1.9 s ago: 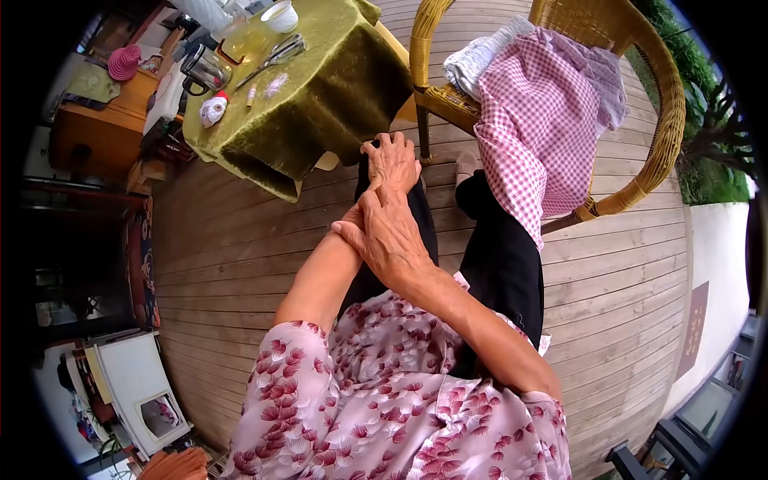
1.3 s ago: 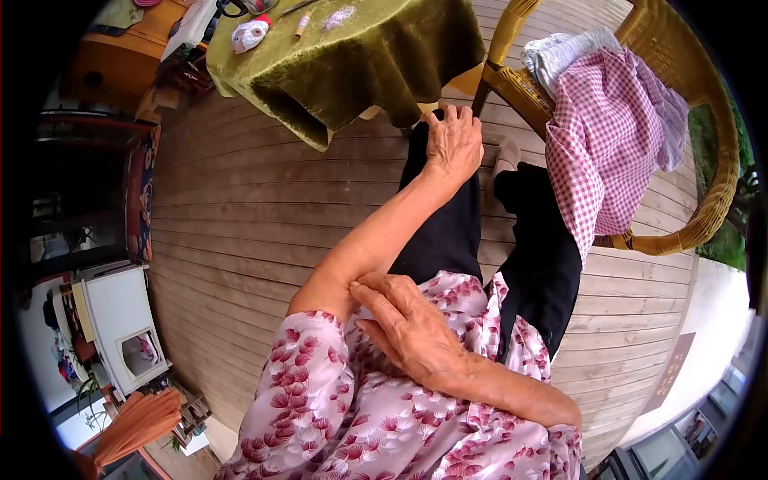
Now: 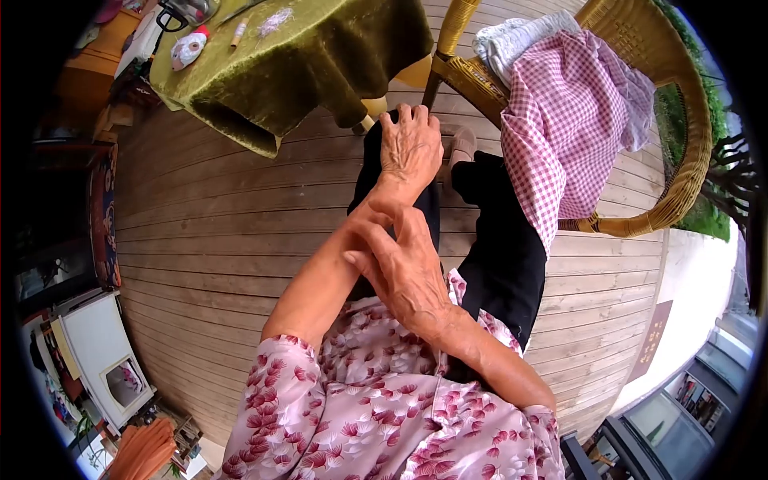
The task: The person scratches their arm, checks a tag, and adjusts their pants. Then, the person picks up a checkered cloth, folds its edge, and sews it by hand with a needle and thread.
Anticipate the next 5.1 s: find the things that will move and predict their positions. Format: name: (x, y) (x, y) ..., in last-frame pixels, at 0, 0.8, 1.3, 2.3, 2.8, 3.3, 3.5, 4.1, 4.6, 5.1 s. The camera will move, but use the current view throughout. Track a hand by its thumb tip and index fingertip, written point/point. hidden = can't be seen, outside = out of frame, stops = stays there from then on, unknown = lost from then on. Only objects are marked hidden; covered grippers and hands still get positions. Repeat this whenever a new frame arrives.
right hand: (355, 254)/(360, 221) (315, 302)/(307, 283) (337, 336)/(307, 294) (339, 323)/(321, 308) (354, 286)/(332, 258) (360, 302)/(340, 279) (360, 304)/(342, 282) (363, 314)/(347, 303) (359, 291)/(346, 246) (355, 302)/(322, 270)

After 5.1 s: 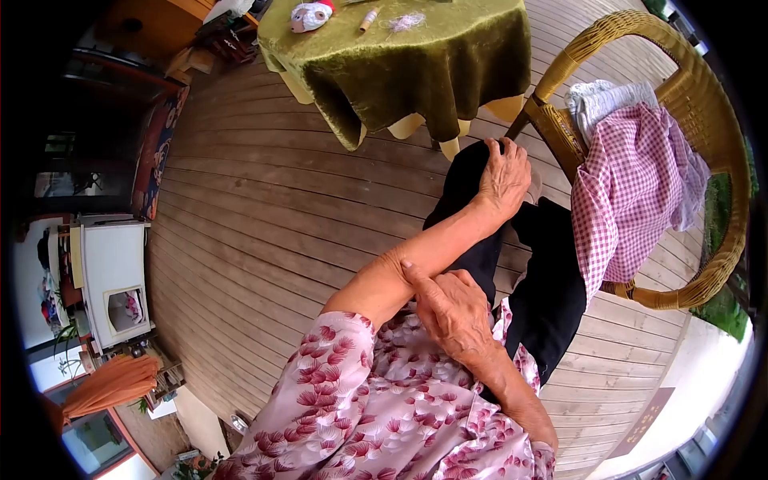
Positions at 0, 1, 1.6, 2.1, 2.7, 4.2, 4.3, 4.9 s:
left hand: (518, 175)/(515, 157) (560, 225)/(558, 208) (561, 226)/(556, 210) (548, 220)/(542, 196) (550, 220)/(544, 200) (532, 243)/(531, 221) (542, 240)/(541, 220) (540, 251)/(536, 245)
right hand: (421, 301)/(408, 263) (386, 317)/(397, 277) (455, 279)/(473, 241) (589, 254)/(602, 231) (570, 230)/(589, 209) (571, 236)/(589, 215) (574, 238)/(592, 216) (578, 250)/(595, 229)

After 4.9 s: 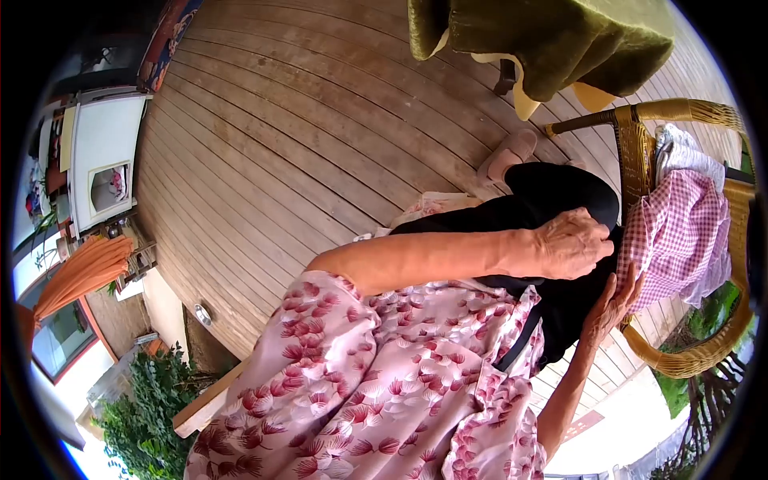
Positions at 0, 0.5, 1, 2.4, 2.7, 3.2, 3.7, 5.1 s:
left hand: (591, 262)/(591, 254) (406, 232)/(405, 231) (388, 233)/(385, 238) (374, 245)/(376, 239) (376, 250)/(380, 241) (390, 263)/(392, 260) (389, 268)/(388, 264) (392, 276)/(392, 269)
right hand: (615, 274)/(635, 264) (617, 278)/(638, 268) (415, 322)/(416, 305) (388, 232)/(379, 246) (389, 237)/(381, 247) (403, 251)/(397, 258) (405, 260)/(401, 266) (414, 258)/(414, 260)

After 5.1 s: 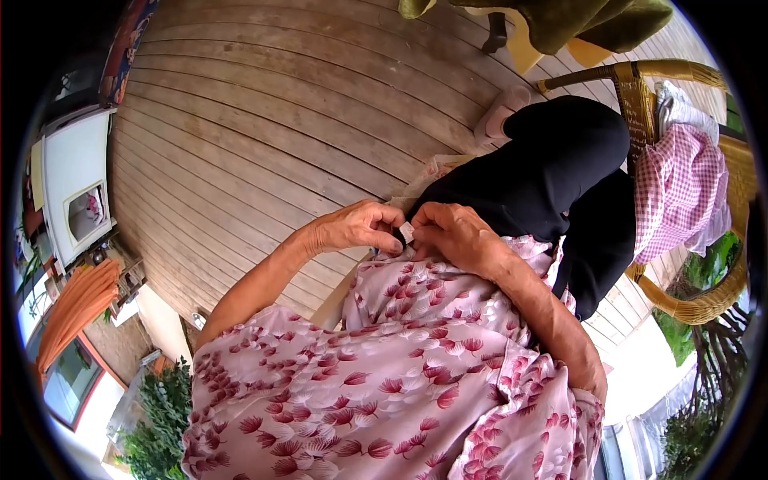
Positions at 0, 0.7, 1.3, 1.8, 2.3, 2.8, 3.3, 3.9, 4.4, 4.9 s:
left hand: (396, 255)/(394, 246) (404, 249)/(402, 239) (409, 245)/(404, 240) (407, 245)/(405, 238) (407, 245)/(405, 238) (415, 249)/(405, 239) (414, 246)/(409, 240) (415, 243)/(410, 238) (415, 242)/(413, 238) (418, 247)/(413, 229)

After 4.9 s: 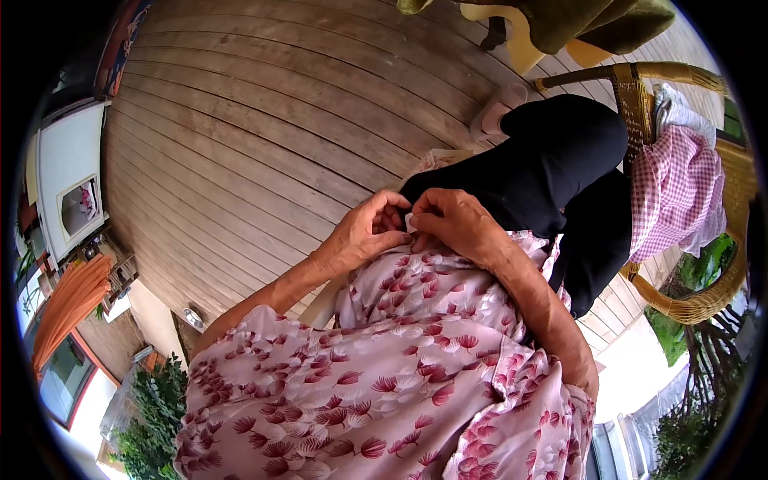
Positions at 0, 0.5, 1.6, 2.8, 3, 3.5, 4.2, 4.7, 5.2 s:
left hand: (408, 242)/(404, 223) (391, 230)/(391, 218) (387, 233)/(384, 225) (390, 233)/(387, 225) (389, 232)/(387, 225) (391, 233)/(389, 226) (393, 233)/(391, 226) (394, 232)/(393, 224) (384, 216)/(388, 224)
right hand: (415, 221)/(418, 224) (408, 227)/(410, 234) (410, 223)/(415, 227) (414, 222)/(417, 227) (413, 224)/(416, 228) (417, 226)/(419, 227) (418, 226)/(421, 229) (418, 224)/(421, 228) (473, 223)/(469, 221)

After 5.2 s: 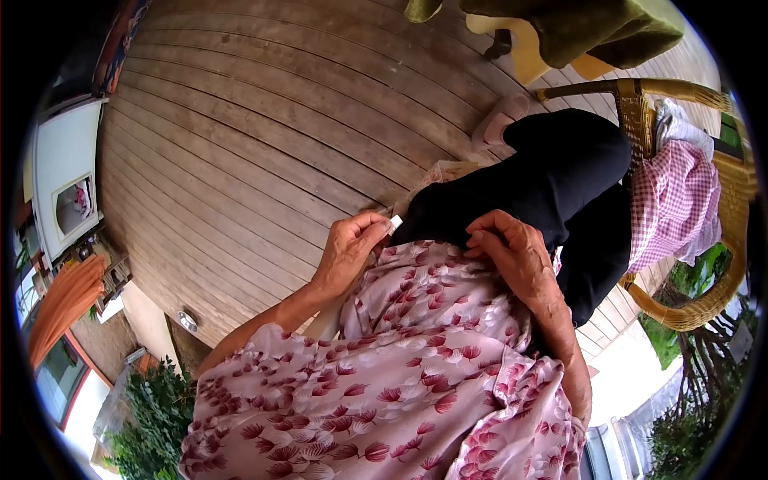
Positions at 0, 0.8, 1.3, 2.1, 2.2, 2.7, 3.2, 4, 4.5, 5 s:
left hand: (385, 227)/(388, 234) (563, 198)/(571, 179) (579, 163)/(576, 157) (573, 220)/(586, 186) (528, 279)/(536, 254) (648, 87)/(654, 50) (496, 248)/(514, 233) (485, 244)/(496, 242) (546, 130)/(569, 98) (592, 139)/(550, 113)
right hand: (475, 235)/(470, 233) (559, 213)/(569, 208) (597, 205)/(593, 210) (607, 209)/(594, 193) (615, 213)/(601, 194) (618, 226)/(608, 206) (615, 225)/(603, 205) (610, 220)/(599, 204) (603, 214)/(590, 200) (569, 180)/(570, 175)

